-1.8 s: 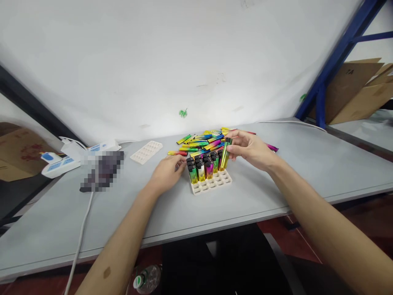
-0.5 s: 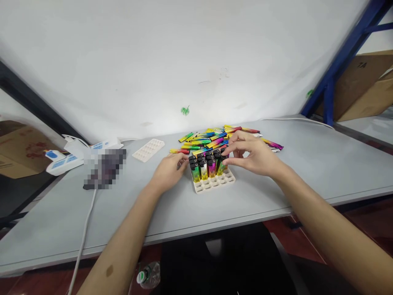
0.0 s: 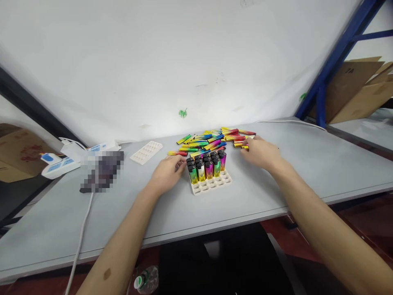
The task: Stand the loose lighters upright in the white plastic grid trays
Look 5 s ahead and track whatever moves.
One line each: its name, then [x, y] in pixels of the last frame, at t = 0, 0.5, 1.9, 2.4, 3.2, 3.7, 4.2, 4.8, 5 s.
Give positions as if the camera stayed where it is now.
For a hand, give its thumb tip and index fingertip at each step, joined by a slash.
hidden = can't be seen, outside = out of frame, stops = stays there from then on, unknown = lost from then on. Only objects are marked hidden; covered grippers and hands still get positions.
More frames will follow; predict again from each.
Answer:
silver and gold lighter: hidden [241, 147] [246, 140] [245, 139] [245, 140] [230, 149] [224, 165] stops
right hand: [244, 149]/[244, 147] [242, 150]/[239, 144] [238, 126]/[242, 136] [246, 121]/[248, 144] [243, 130]/[248, 145] [229, 139]/[227, 147] [224, 160]/[226, 155] [227, 161]/[228, 157] [227, 153]/[227, 153]

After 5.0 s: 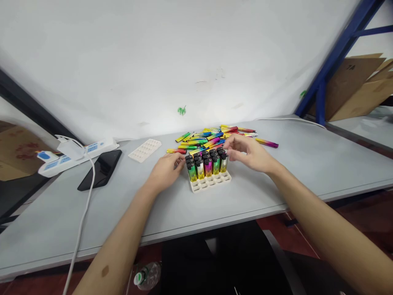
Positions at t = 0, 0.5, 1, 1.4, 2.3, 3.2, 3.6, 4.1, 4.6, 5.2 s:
silver and gold lighter: hidden hidden [231, 146] [244, 140] [243, 140] [242, 144] [230, 143] [200, 172] [195, 177] [193, 177]
right hand: [226, 150]/[226, 150] [240, 151]/[239, 145] [232, 145]/[233, 145] [237, 125]/[236, 136] [239, 133]/[242, 143] [238, 127]/[232, 141] [231, 139]/[229, 134] [200, 172]/[198, 160] [197, 172]/[193, 166] [236, 149]/[234, 145]

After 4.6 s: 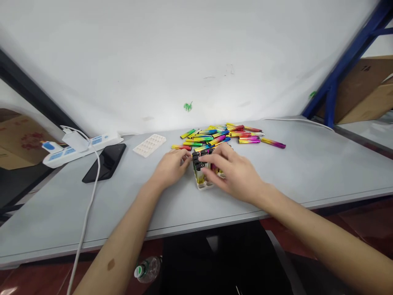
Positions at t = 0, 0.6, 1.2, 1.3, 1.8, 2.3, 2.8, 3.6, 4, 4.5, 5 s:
magenta and gold lighter: [249, 141] [245, 142] [245, 140] [248, 138] [249, 136] [242, 133] [253, 134] [246, 136] [241, 131] [208, 171] [207, 172]
right hand: [205, 168]/[201, 162] [242, 148]/[240, 144] [242, 131]/[244, 134] [244, 123]/[245, 128] [245, 125]/[249, 139] [239, 123]/[242, 135] [251, 125]/[256, 138] [246, 121]/[242, 136] [246, 121]/[246, 121] [210, 171]/[208, 168] [231, 130]/[227, 136]

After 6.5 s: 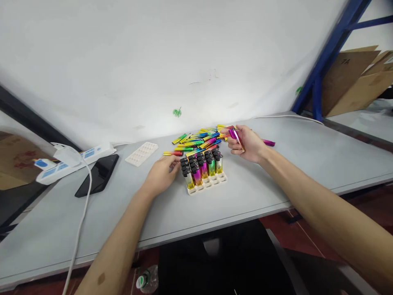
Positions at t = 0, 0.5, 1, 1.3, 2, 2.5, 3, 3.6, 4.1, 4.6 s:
magenta and gold lighter: [235, 136] [232, 135] [232, 135] [236, 136] [235, 136] [224, 140] [211, 171] [206, 174] stops
magenta and gold lighter: [267, 143] [267, 143] [267, 143] [267, 143] [267, 143] [267, 143] [267, 143] [267, 143] [261, 140] [267, 133]
right hand: [232, 126]/[225, 131] [228, 126]/[227, 138] [227, 125]/[230, 137] [232, 127]/[235, 138] [232, 129]/[235, 138] [221, 133]/[225, 142] [210, 170]/[211, 159] [207, 174]/[204, 170] [255, 140]/[258, 138] [261, 124]/[263, 126]

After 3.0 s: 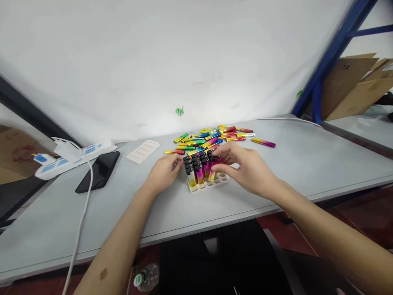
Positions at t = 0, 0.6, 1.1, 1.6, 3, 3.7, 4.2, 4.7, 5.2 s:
magenta and gold lighter: [263, 143] [263, 143] [262, 141] [269, 134] [244, 138] [231, 146] [228, 159] [218, 168] [217, 169]
right hand: [213, 168]/[214, 158] [209, 172]/[207, 168] [256, 141]/[258, 139] [263, 125]/[264, 127] [241, 129]/[245, 141] [229, 138]/[228, 144] [228, 151]/[226, 145] [223, 165]/[219, 161] [223, 167]/[218, 162]

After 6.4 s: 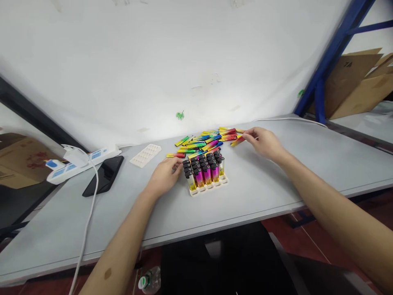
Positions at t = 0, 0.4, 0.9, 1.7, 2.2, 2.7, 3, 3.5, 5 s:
red and gold lighter: [238, 141] [254, 137] [252, 140] [251, 139] [247, 142] [235, 161] [225, 167] [224, 169] [224, 170]
left hand: [181, 166]/[186, 165] [181, 166]/[186, 165] [158, 154]/[153, 150] [146, 154]/[134, 153] [148, 159]/[147, 159] [149, 159]/[148, 158] [149, 159]/[148, 158] [145, 153]/[133, 154] [151, 160]/[150, 156]
right hand: [244, 135]/[245, 139] [255, 117]/[251, 131] [246, 135]/[251, 143] [248, 134]/[252, 142] [245, 129]/[243, 144] [232, 156]/[231, 155] [227, 168]/[229, 161] [222, 176]/[229, 171] [249, 121]/[249, 138]

